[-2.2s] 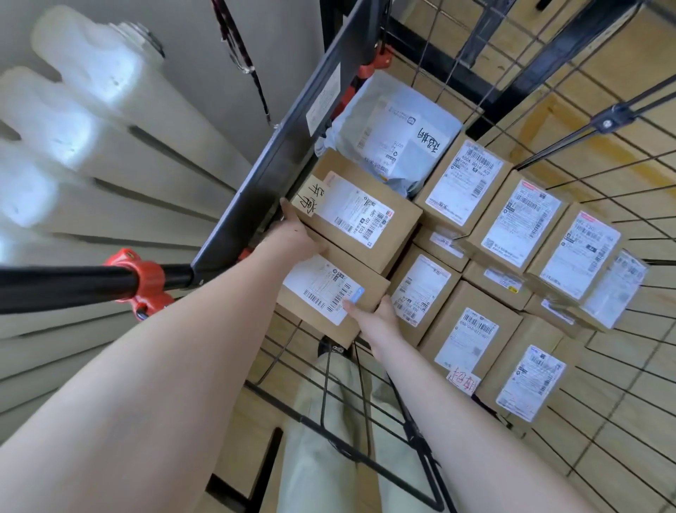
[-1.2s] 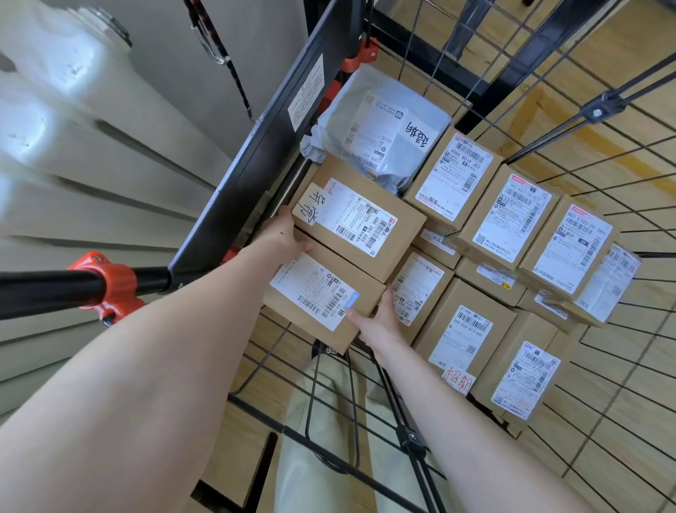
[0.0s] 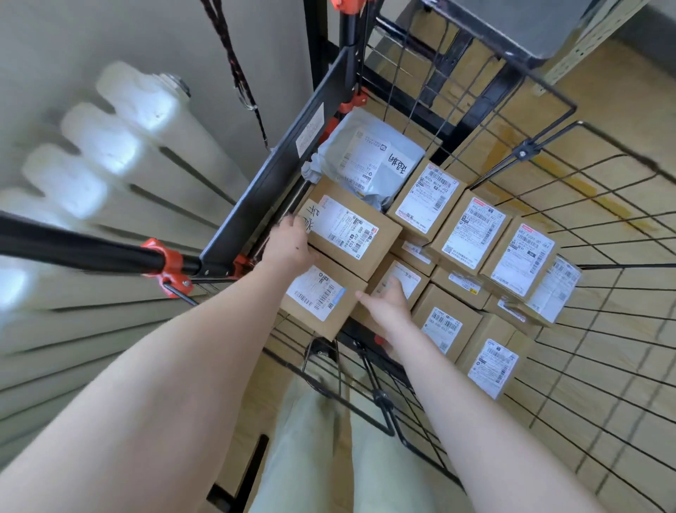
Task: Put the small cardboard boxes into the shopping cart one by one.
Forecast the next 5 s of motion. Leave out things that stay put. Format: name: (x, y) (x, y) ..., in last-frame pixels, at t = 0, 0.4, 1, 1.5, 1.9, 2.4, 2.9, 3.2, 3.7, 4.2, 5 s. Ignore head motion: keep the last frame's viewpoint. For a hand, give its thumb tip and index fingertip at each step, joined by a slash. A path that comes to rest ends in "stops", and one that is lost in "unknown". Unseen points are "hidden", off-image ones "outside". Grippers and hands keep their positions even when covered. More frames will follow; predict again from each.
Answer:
left hand: (313, 254)/(298, 220) (338, 274)/(341, 280) outside unknown
right hand: (355, 291)/(389, 276) (375, 287)/(382, 269) (452, 505)/(418, 456) unknown

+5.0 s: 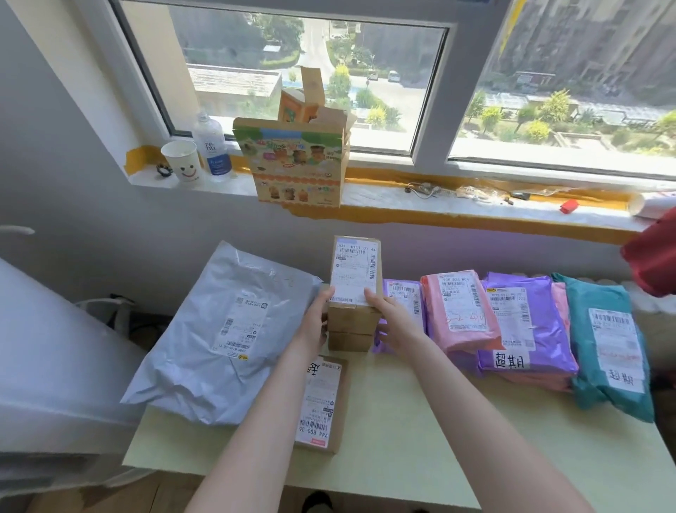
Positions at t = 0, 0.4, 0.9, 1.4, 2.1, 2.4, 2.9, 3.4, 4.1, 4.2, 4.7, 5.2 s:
small cardboard box with blue-corner label: (355, 279) (367, 274) (467, 281) outside outside outside outside outside outside outside outside outside
left hand: (336, 289)/(354, 292) (350, 287)/(363, 286) (437, 318)/(443, 288) outside/(663, 431) outside outside outside outside outside outside outside outside
right hand: (363, 293)/(359, 299) (371, 294)/(365, 290) (488, 334)/(474, 302) outside outside outside outside outside outside outside outside outside

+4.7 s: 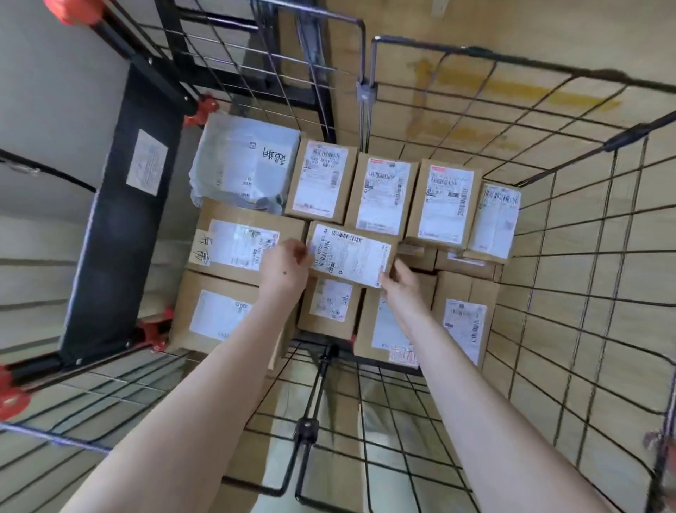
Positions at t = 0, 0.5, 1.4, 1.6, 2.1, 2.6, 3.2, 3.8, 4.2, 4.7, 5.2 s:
left hand: (310, 248)/(303, 250) (303, 248)/(296, 242) (309, 232)/(310, 248) (226, 244)/(219, 298) unknown
right hand: (375, 271)/(380, 253) (373, 275)/(379, 255) (390, 275)/(358, 257) (382, 324)/(310, 310) unknown

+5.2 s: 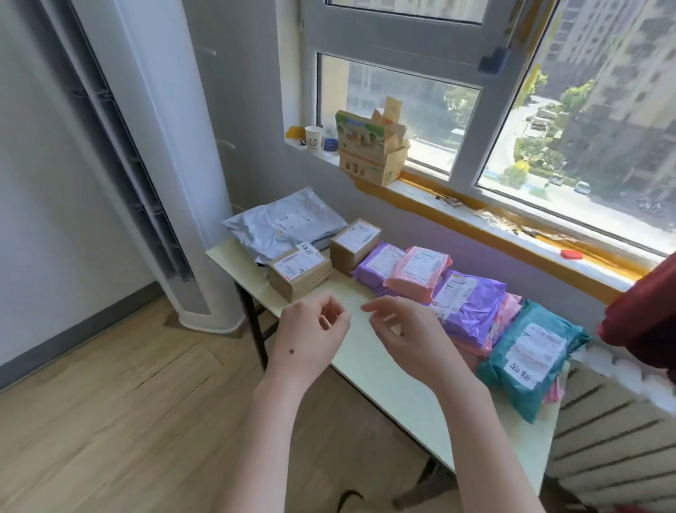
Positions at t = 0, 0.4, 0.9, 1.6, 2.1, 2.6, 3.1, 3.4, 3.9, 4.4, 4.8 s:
small cardboard box with red-corner label: (356, 243) (356, 243) (356, 243) (358, 240) (362, 230) (386, 227) (454, 315) (509, 390) (651, 491) outside outside
left hand: (348, 309)/(344, 321) (315, 251)/(311, 258) (325, 221)/(323, 223) (341, 239)/(340, 242) (345, 226)/(350, 230) (359, 225)/(373, 225) (409, 309)/(434, 304) (449, 370)/(482, 370) (604, 453)/(622, 463) outside outside
right hand: (373, 317)/(361, 309) (329, 247)/(320, 241) (340, 220)/(332, 218) (357, 244)/(373, 243) (355, 240)/(362, 241) (378, 246)/(385, 234) (437, 336)/(460, 348) (482, 419)/(502, 433) outside outside outside

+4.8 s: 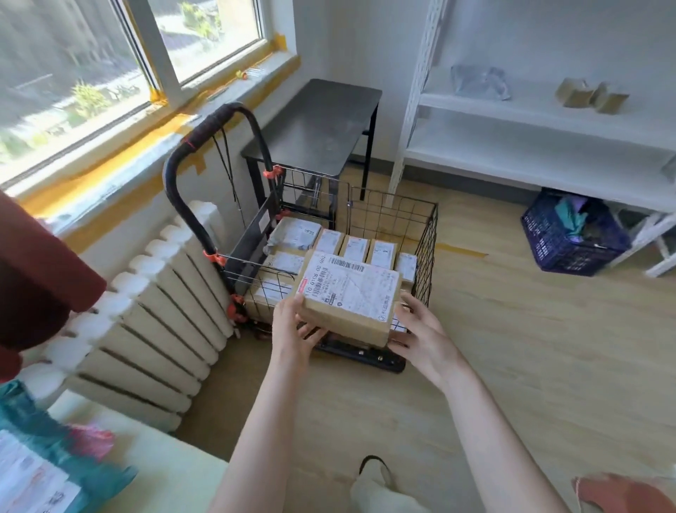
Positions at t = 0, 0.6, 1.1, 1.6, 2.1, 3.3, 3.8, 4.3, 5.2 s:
small cardboard box with red-corner label: (350, 295) (364, 237) (340, 233) (331, 276) (330, 286) stops
left hand: (300, 298)/(300, 295) (334, 231)/(327, 237) (319, 227)/(317, 227) (311, 271)/(308, 271) (313, 281)/(310, 278) (319, 230)/(316, 229) (304, 187)/(305, 188) (276, 153)/(278, 153) (105, 434)/(119, 438)
right hand: (387, 307)/(388, 294) (391, 243)/(394, 237) (360, 239)/(361, 238) (346, 278)/(349, 279) (343, 292)/(350, 292) (348, 239)/(348, 238) (334, 192)/(331, 190) (304, 149)/(297, 148) (165, 366)/(146, 373)

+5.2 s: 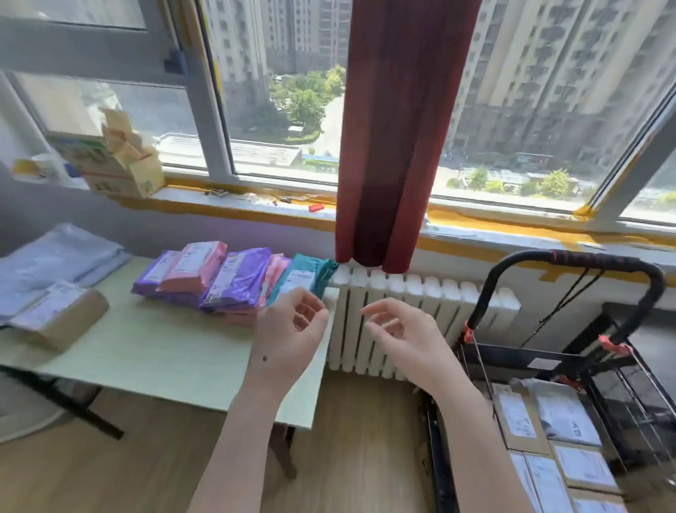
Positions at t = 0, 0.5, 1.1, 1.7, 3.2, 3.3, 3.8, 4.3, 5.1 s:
small cardboard box with handwritten sticker: (58, 314) (58, 314) (58, 314) (58, 314) (58, 296) (62, 294) (94, 289) (133, 336) (252, 503)
left hand: (326, 309)/(326, 315) (79, 377)/(70, 387) outside outside (1, 276)/(22, 285) (8, 274)/(25, 286) (28, 282)/(81, 283) (55, 329)/(118, 323) (179, 479)/(229, 461)
right hand: (366, 322)/(359, 314) (142, 374)/(132, 369) (28, 310)/(18, 307) (14, 293)/(6, 291) (48, 315)/(79, 304) (45, 312)/(77, 300) (65, 309)/(83, 307) (70, 380)/(117, 376) outside

